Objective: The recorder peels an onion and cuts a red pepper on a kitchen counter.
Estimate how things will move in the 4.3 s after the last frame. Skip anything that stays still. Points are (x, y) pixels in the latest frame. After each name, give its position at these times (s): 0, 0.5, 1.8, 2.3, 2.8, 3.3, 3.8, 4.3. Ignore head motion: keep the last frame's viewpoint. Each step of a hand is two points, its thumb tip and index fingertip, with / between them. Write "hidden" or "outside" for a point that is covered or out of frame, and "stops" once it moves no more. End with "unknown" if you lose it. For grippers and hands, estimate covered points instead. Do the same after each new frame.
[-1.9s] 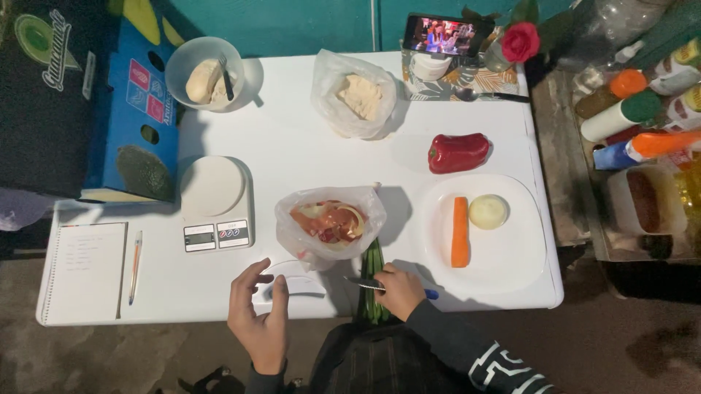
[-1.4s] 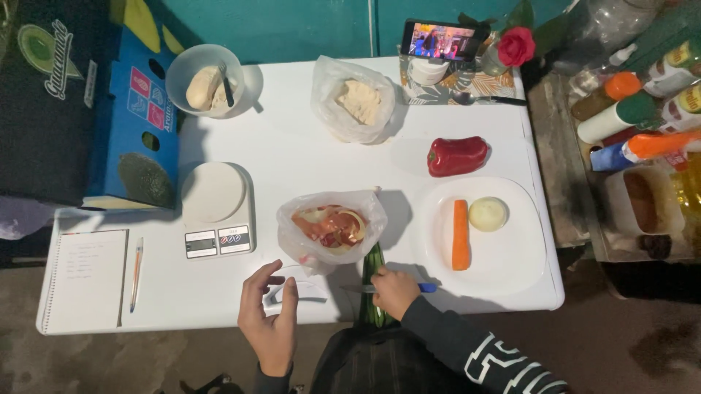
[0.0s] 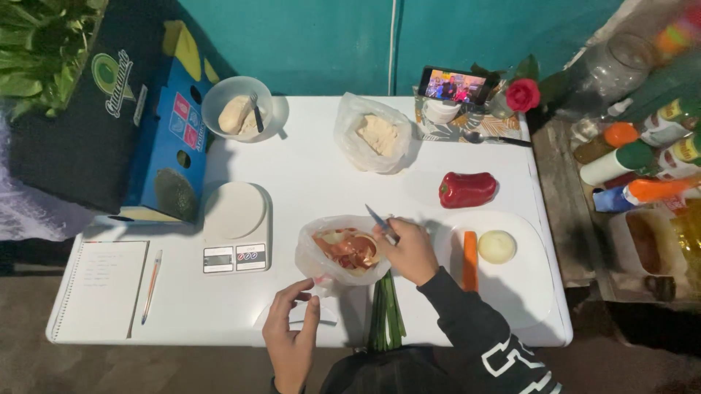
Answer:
blue-handled knife: (388, 229) (447, 173) (430, 265) (420, 260) (419, 266) (395, 287) (407, 282) (409, 279)
red bell pepper: (468, 189) (465, 182) (382, 293) (363, 307) (339, 301) (354, 283) (368, 272) (372, 277)
left hand: (315, 299)/(309, 283) (355, 318)/(350, 292) (394, 318)/(364, 254) (389, 308)/(337, 262) (372, 319)/(337, 259) (393, 311)/(327, 249) (402, 302)/(337, 241) (405, 307)/(342, 244)
right hand: (378, 238)/(382, 232) (450, 186)/(448, 158) (408, 307)/(395, 243) (422, 275)/(411, 251) (422, 280)/(411, 250) (410, 316)/(414, 286) (420, 309)/(424, 287) (422, 305)/(430, 291)

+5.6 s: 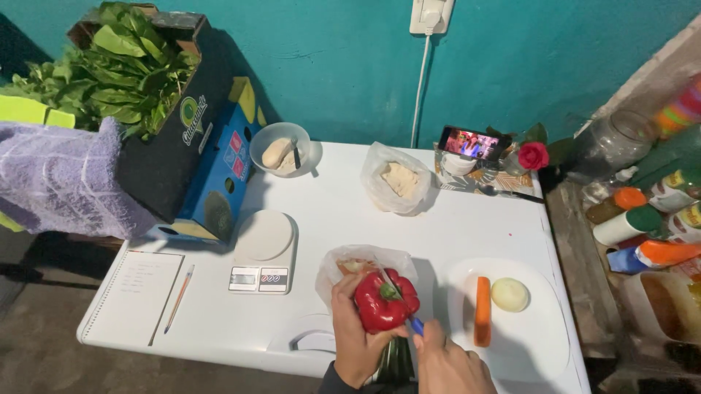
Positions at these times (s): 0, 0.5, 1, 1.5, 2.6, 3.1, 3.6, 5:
blue-handled knife: (407, 313) (402, 312) (405, 316) (380, 313) (406, 330) (396, 250) (398, 229) (432, 282)
red bell pepper: (384, 300) (380, 296) (381, 292) (360, 282) (326, 270) (353, 291) (342, 303) (361, 309)
red pepper half with stem: hidden hidden hidden hidden hidden hidden (393, 284) (410, 298)
left hand: (414, 333)/(363, 275) (411, 324)/(358, 272) (408, 325)/(358, 272) (372, 311)/(336, 266) (298, 268)/(310, 251) (341, 281)/(345, 271) (296, 278)/(345, 262) (322, 282)/(359, 268)
right hand: (418, 344)/(430, 337) (413, 334)/(425, 328) (401, 341)/(412, 323) (390, 339)/(400, 338) (421, 349)/(430, 341) (369, 303)/(379, 264) (412, 272)/(388, 264) (434, 294)/(414, 284)

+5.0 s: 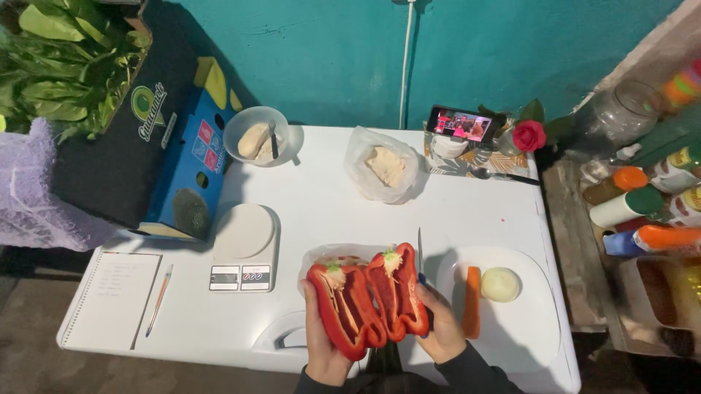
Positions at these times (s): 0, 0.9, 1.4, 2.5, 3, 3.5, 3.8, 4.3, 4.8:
blue-handled knife: (421, 274) (487, 272) (461, 246) (396, 279) (372, 262) (362, 270) (336, 299) (364, 297) (366, 292)
red bell pepper: (345, 308) (289, 306) (271, 325) (343, 301) (340, 329) (250, 319) (265, 312) (305, 305) (321, 310)
red pepper half with stem: (398, 291) (457, 265) (434, 251) (415, 268) stops
left hand: (302, 283)/(342, 263) (233, 313)/(275, 276) (212, 345)/(254, 296) (348, 337)/(312, 286) (301, 316)/(338, 302) (207, 337)/(247, 297) (230, 334)/(254, 299) (279, 327)/(300, 287) (308, 325)/(325, 294)
right hand: (422, 287)/(402, 275) (479, 268)/(468, 256) (449, 247)/(446, 246) (386, 292)/(377, 287) (363, 287)/(370, 292) (349, 307)/(354, 276) (332, 334)/(339, 292) (351, 324)/(364, 285) (336, 352)/(378, 283)

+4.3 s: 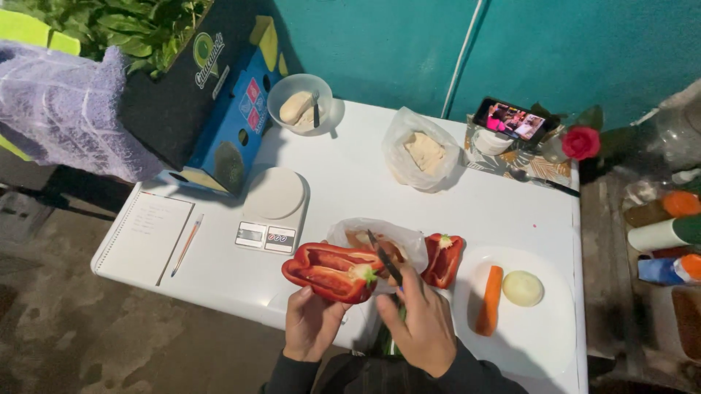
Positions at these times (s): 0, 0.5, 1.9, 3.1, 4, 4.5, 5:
blue-handled knife: (394, 274) (396, 270) (393, 287) (393, 292) (370, 289) (395, 301) (436, 261)
red bell pepper: (333, 273) (346, 280) (353, 284) (356, 278) (333, 267) (287, 271) (298, 272)
plastic bag of vegetable scraps: (376, 242) (376, 242) (376, 242) (376, 242) (376, 242) (376, 242) (394, 254)
left hand: (307, 287)/(330, 255) (333, 292)/(352, 267) (346, 304)/(348, 263) (342, 297)/(357, 261) (336, 291)/(324, 243) (294, 292)/(277, 254) (297, 295)/(291, 257)
right hand: (379, 297)/(394, 263) (359, 321)/(408, 264) (365, 333)/(401, 310) (364, 325)/(405, 317) (368, 288)/(360, 295) (397, 254)/(393, 296) (413, 262)/(424, 262)

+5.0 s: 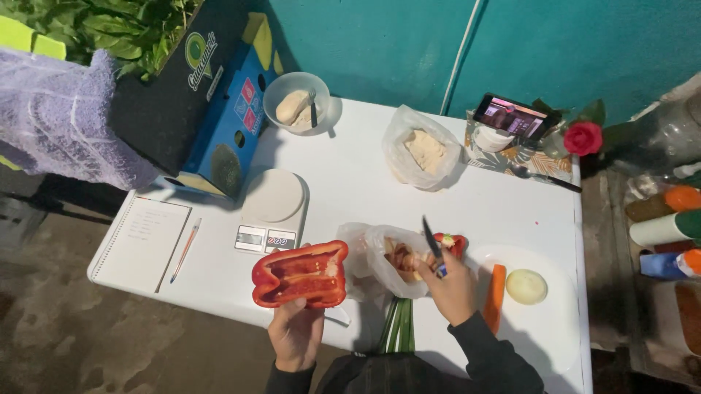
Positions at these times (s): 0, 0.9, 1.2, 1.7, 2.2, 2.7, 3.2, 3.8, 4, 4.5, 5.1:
blue-handled knife: (439, 260) (426, 278) (440, 288) (436, 303) (431, 297) (417, 292) (414, 290) (446, 284) (428, 269) (425, 283) (425, 269)
red bell pepper: (300, 276) (346, 274) (354, 271) (359, 267) (363, 264) (377, 271) (361, 267) (325, 269) (336, 270) (349, 271) (340, 271)
left hand: (301, 299)/(293, 260) (315, 267)/(330, 237) (326, 262)/(341, 231) (329, 270)/(337, 228) (333, 271)/(339, 228) (369, 281)/(356, 236) (367, 288)/(338, 234) (287, 280)/(302, 237) (289, 276)/(312, 234) (313, 268)/(333, 235) (295, 269)/(322, 237)
right hand: (416, 262)/(427, 261) (402, 286)/(402, 272) (389, 295)/(419, 276) (386, 296)/(416, 305) (391, 290)/(423, 307) (395, 292)/(394, 274) (396, 284)/(390, 267) (408, 271)/(427, 276) (408, 272)/(424, 273) (411, 284)/(400, 266) (405, 275)/(413, 262)

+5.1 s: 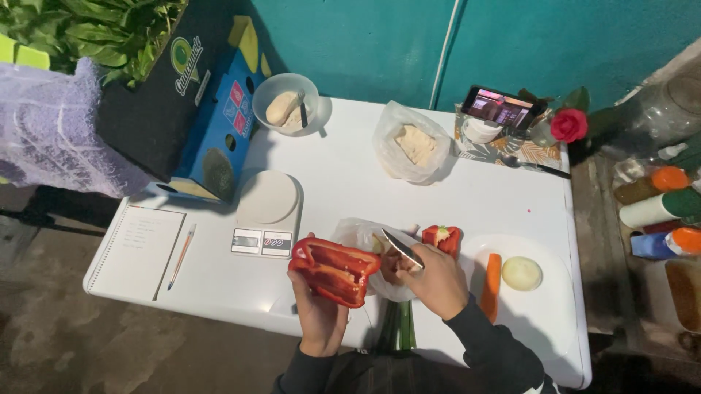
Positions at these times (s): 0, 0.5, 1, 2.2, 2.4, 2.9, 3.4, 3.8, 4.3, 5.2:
blue-handled knife: (418, 263) (389, 278) (399, 275) (394, 276) (397, 279) (402, 288) (411, 260) stops
red bell pepper: (334, 270) (348, 273) (356, 277) (347, 280) (349, 279) (349, 278) (335, 276) (334, 279) (335, 282) (339, 282)
left hand: (289, 271)/(314, 238) (319, 277)/(330, 240) (367, 283)/(338, 242) (321, 280)/(321, 246) (327, 281)/(338, 255) (318, 271)/(347, 259) (297, 283)/(306, 248) (287, 284)/(302, 243) (270, 279)/(318, 234) (274, 283)/(320, 239)
right hand: (399, 270)/(406, 256) (362, 283)/(377, 273) (380, 281)/(379, 275) (374, 275)/(373, 256) (385, 273)/(377, 260) (384, 265)/(388, 260) (409, 264)/(410, 258) (408, 267)/(407, 259) (409, 272)/(406, 259) (396, 271)/(412, 273)

